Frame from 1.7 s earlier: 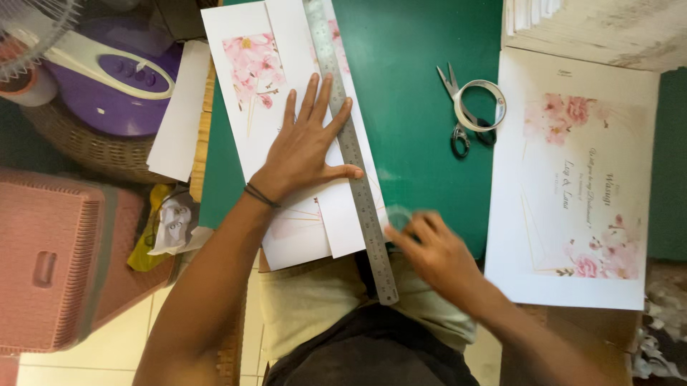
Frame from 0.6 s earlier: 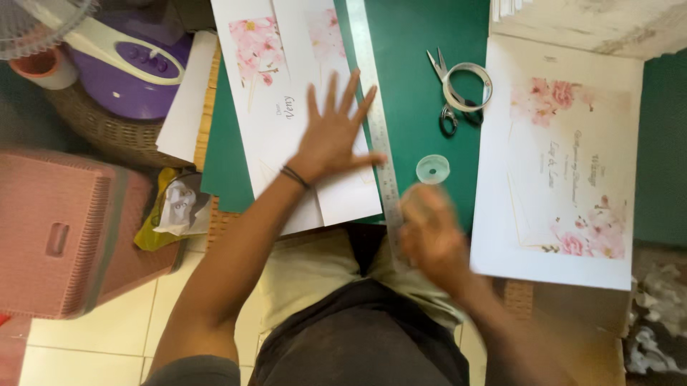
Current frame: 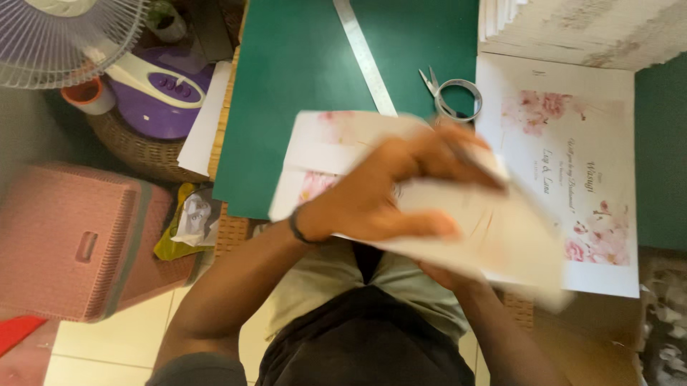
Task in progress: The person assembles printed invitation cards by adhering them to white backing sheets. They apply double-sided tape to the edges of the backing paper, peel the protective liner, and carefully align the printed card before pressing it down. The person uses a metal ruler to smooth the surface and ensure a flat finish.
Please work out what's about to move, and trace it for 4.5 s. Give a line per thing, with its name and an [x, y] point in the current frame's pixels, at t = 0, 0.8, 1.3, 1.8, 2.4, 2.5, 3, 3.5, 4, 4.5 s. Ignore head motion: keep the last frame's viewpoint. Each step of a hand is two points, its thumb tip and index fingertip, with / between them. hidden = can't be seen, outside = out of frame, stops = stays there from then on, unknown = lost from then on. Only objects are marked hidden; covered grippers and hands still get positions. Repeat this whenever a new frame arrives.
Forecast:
long steel ruler: [364, 58] [402, 125] [373, 112] [349, 121] [355, 131] [356, 121] [365, 117] [359, 147] [358, 138] [362, 124]
folded floral card printed "Veny": [419, 193] [318, 82] [321, 155] [316, 136] [315, 144] [315, 143] [316, 138] [313, 148] [320, 142] [326, 139]
left hand: [437, 228]/[457, 171] [320, 135]/[296, 100] [321, 88]/[291, 48] [337, 68]/[316, 31] [339, 63]/[321, 36] unknown
right hand: [433, 218]/[392, 210] [441, 233]/[436, 194] [416, 239]/[411, 192] [369, 239]/[376, 206] [371, 235]/[385, 197] [373, 233]/[385, 197] [377, 221]/[386, 193] [446, 202]/[415, 191] [338, 58]/[330, 45] [384, 273]/[386, 234]

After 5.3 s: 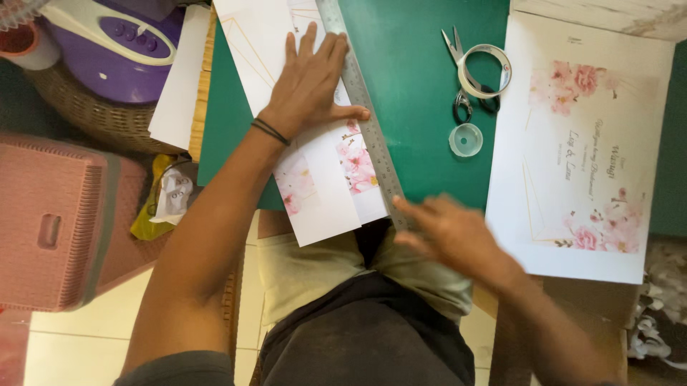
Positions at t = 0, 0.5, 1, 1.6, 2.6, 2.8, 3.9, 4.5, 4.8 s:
long steel ruler: [361, 105] [358, 118] [348, 110] [372, 121] [433, 197] stops
small clear round plastic lid: [466, 140] [388, 107] [413, 136] [460, 189] [497, 239] stops
folded floral card printed "Veny": [306, 113] [312, 116] [309, 108] [305, 108] [588, 196] [617, 193] hidden hidden hidden
floral card printed "Wasugi": [577, 148] [577, 148] [577, 148] [577, 148] [577, 148] [577, 148] [577, 148] [571, 170] [568, 163]
left hand: [369, 121]/[344, 33] [370, 147]/[347, 60] [369, 143]/[339, 57] [380, 137]/[351, 59] [381, 260]/[386, 210] [367, 236]/[371, 193] [359, 214]/[362, 185] stops
right hand: [401, 239]/[398, 198] [400, 142]/[383, 129] outside [428, 229]/[427, 213] [545, 280]/[524, 285] [527, 284]/[504, 284] [486, 283]/[470, 260] [486, 281]/[473, 258] [490, 260]/[497, 260]

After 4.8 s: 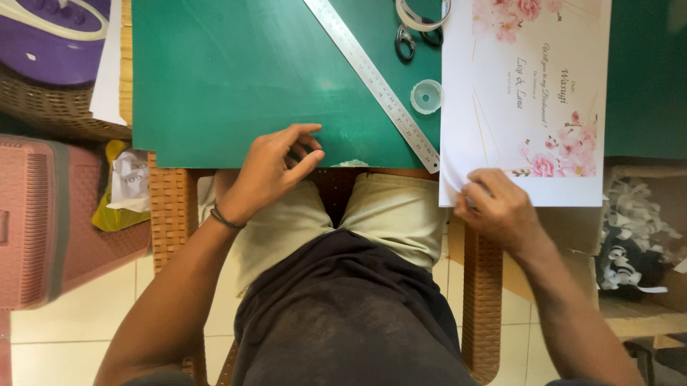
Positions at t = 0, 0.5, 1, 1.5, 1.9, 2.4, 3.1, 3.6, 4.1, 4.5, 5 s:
roll of white double-sided tape: [423, 10] [423, 10] [423, 10] outside [369, 51] [354, 197] [366, 200] [373, 196] [372, 196] [364, 198] [369, 186]
floral card printed "Wasugi": [524, 81] [566, 143] hidden hidden hidden hidden hidden hidden hidden hidden hidden
white backing sheet: hidden [573, 237] [218, 162] [188, 165] [188, 150] [191, 124] [204, 131] [208, 129] [202, 128] [199, 124] [192, 145]
left hand: [319, 155]/[319, 127] [355, 165]/[363, 127] [85, 165]/[101, 166] [42, 169]/[52, 172] [45, 154]/[46, 154] [309, 148]/[321, 138] outside outside outside [297, 55]/[303, 37] [358, 169]/[361, 155]
right hand: [462, 195]/[468, 192] [455, 191]/[457, 165] [380, 115]/[380, 98] [428, 23]/[429, 8] [367, 84]/[372, 79] [365, 217]/[366, 218] [374, 185]/[369, 174] [375, 177]/[370, 174] [373, 179]/[368, 174] [364, 189]/[359, 169] [388, 130]/[389, 119]

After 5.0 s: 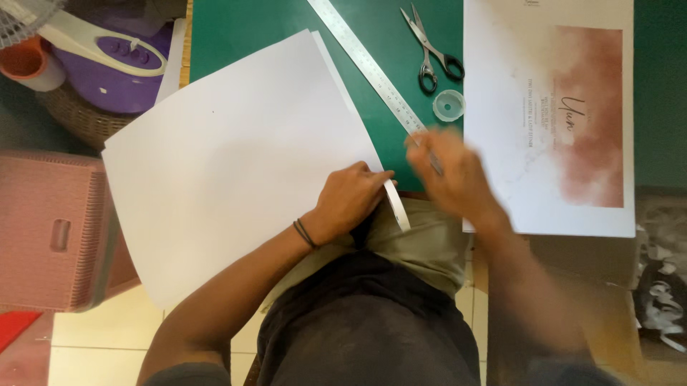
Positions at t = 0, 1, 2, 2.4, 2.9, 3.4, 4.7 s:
black-handled scissors: [429, 50] [434, 166] [421, 45] stops
roll of white double-sided tape: [397, 206] [399, 185] [440, 159] [427, 171] [396, 187] [397, 200] [393, 190]
white backing sheet: [242, 166] [233, 164] [245, 161] [251, 163] [255, 159] [255, 159] [255, 150]
left hand: [387, 190]/[390, 177] [386, 171]/[378, 171] [381, 199]/[387, 160] [371, 192]/[388, 165] [362, 163]/[367, 151] [309, 52]/[310, 60] [306, 22]/[289, 30]
right hand: [415, 153]/[416, 143] [461, 172]/[437, 154] [435, 188]/[426, 188] [408, 197]/[406, 186] [392, 220]/[390, 210] [397, 221]/[405, 190] [392, 198]/[391, 186]

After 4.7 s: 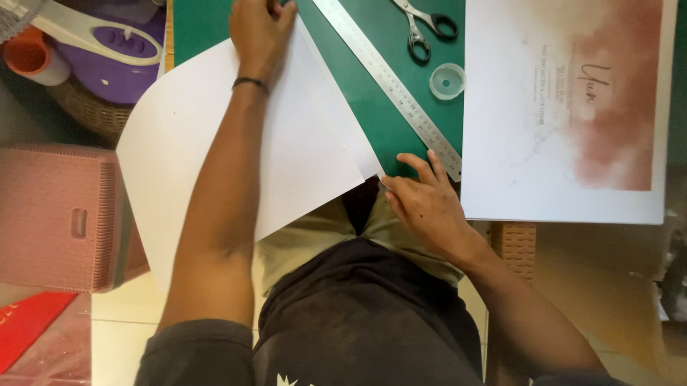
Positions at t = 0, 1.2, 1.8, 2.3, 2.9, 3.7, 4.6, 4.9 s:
black-handled scissors: [419, 19] [428, 27] [422, 165] [440, 13] [407, 3] stops
roll of white double-sided tape: [384, 188] [408, 171] [417, 160] [411, 189] [446, 21] [464, 6] stops
floral card printed "Wasugi": hidden hidden hidden hidden hidden [218, 65] [367, 119] [391, 160]
white backing sheet: [249, 145] [243, 163] [232, 162] [234, 166] [236, 172] [297, 176] [382, 294] [382, 278]
left hand: [294, 4]/[276, 14] [381, 164]/[377, 163] [387, 154]/[377, 159] [389, 178]/[393, 165] [364, 160]/[356, 132] [154, 188]/[160, 176] [184, 240]/[179, 191] [254, 185]/[239, 139]
right hand: [386, 195]/[386, 181] [459, 55]/[450, 20] [476, 159]/[447, 142] [453, 38]/[472, 17] [413, 71]/[409, 52] [494, 141]/[479, 122] [457, 108]/[454, 90] [603, 120]/[610, 72]

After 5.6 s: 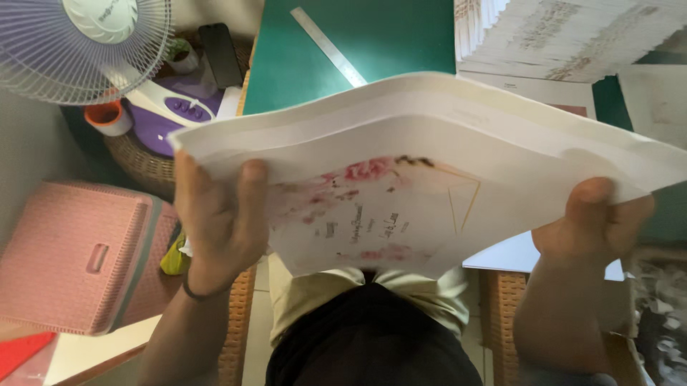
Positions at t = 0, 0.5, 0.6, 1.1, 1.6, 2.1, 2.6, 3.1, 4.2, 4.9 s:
floral card printed "Wasugi": [392, 198] [399, 209] [400, 214] [370, 195] [334, 224] [336, 216] [342, 210] [340, 222] [343, 212] [341, 212]
white backing sheet: [419, 90] [427, 148] [428, 163] hidden hidden hidden hidden hidden hidden hidden
left hand: [254, 162]/[228, 132] [233, 162]/[237, 156] [221, 156]/[237, 154] [177, 115]/[195, 105] [247, 122]/[248, 125] [280, 124]/[273, 109] [301, 135]/[295, 117] [282, 149]/[263, 131] stops
right hand: [592, 191]/[579, 142] [637, 200]/[599, 183] [636, 183]/[593, 184] [594, 134]/[568, 133] [369, 110]/[374, 112] [312, 121]/[305, 116] [319, 130]/[324, 123] [372, 135]/[369, 131] [268, 112]/[269, 110] [261, 110]/[266, 112]

